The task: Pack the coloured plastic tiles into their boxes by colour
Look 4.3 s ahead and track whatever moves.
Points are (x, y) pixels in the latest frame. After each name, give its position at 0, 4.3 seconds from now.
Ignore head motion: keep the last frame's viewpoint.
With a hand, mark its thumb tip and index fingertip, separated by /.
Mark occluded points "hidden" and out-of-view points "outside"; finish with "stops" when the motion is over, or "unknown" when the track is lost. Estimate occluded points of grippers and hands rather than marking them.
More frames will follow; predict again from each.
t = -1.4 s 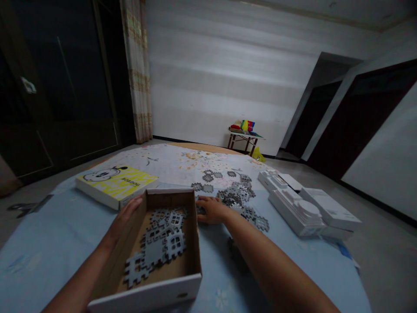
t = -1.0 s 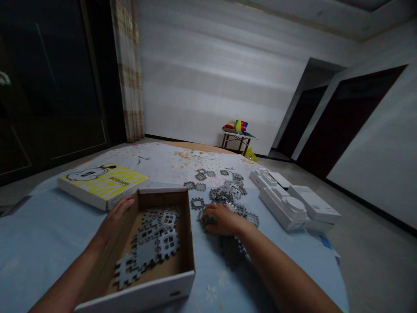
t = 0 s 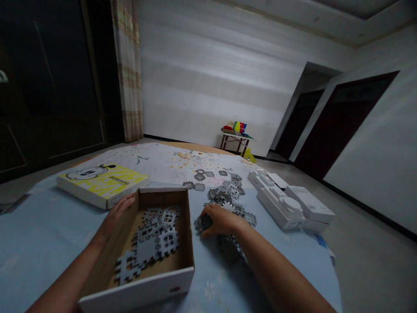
left hand: (131, 200)/(138, 195) (140, 201)/(147, 197)
right hand: (203, 239)/(201, 216) (216, 216)/(214, 204)

